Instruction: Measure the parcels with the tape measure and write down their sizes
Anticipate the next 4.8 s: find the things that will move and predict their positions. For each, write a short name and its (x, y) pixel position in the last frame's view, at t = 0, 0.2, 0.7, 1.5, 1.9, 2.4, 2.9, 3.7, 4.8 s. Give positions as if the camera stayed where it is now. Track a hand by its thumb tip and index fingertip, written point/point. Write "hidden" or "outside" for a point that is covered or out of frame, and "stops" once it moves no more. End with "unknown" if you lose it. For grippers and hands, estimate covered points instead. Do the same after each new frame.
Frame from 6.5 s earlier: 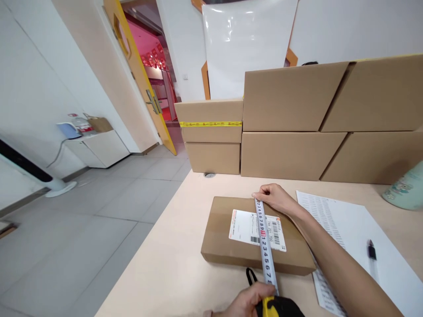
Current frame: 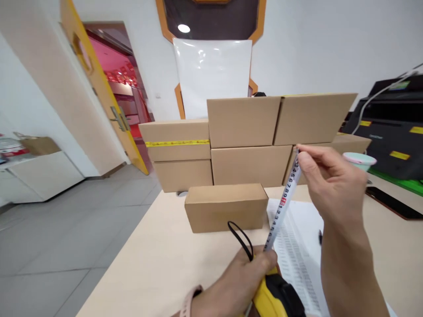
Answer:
yellow and black tape measure: (278, 298) outside (206, 315) (207, 297) (212, 286) stops
black and clear pen: (321, 238) (321, 238) (321, 238) (358, 255) (361, 266) (355, 257) stops
left hand: (275, 252)/(279, 274) (277, 255)/(275, 279) (234, 268)/(223, 275) (219, 255)/(217, 258) (219, 255)/(216, 255) (220, 256)/(216, 256) stops
right hand: (303, 157)/(294, 149) (314, 188)/(296, 184) (317, 247)/(314, 243) (336, 230)/(319, 228) (309, 244)/(321, 254) (313, 246)/(329, 259) (310, 246)/(326, 260) (313, 249)/(327, 260) (315, 248)/(330, 260)

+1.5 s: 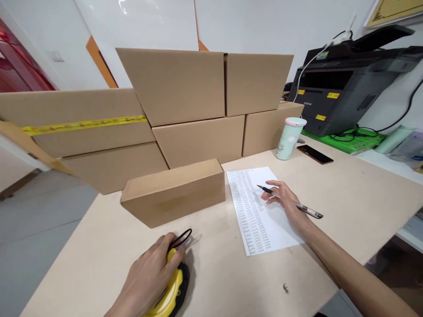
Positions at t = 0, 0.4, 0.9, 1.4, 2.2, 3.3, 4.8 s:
yellow and black tape measure: (169, 291) (175, 277) stops
right hand: (278, 186)/(268, 188) (261, 203)/(270, 208) (264, 204)/(276, 210) (263, 205)/(274, 211) (265, 206)/(274, 211) (266, 205)/(276, 210) (268, 205)/(277, 209)

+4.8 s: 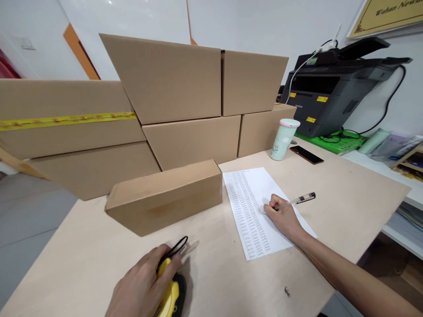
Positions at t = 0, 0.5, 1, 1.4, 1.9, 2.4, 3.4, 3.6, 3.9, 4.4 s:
yellow and black tape measure: (171, 293) (171, 293) (171, 292) (169, 295) outside (162, 307) outside outside outside outside
small cardboard parcel with shipping label: (167, 196) (167, 196) (167, 196) (167, 196) (167, 196) (167, 196) (181, 253) (183, 263) stops
black and clear pen: (291, 203) (292, 202) (290, 202) (296, 206) (250, 242) stops
left hand: (175, 254)/(173, 255) (175, 253)/(174, 254) (175, 253)/(173, 254) (176, 253)/(175, 261) (169, 262)/(171, 265) outside/(173, 269) outside outside unknown
right hand: (266, 206)/(275, 210) (267, 206)/(276, 210) (267, 206)/(276, 210) (268, 200)/(275, 206) (275, 201)/(270, 189) (231, 236)/(223, 221) unknown

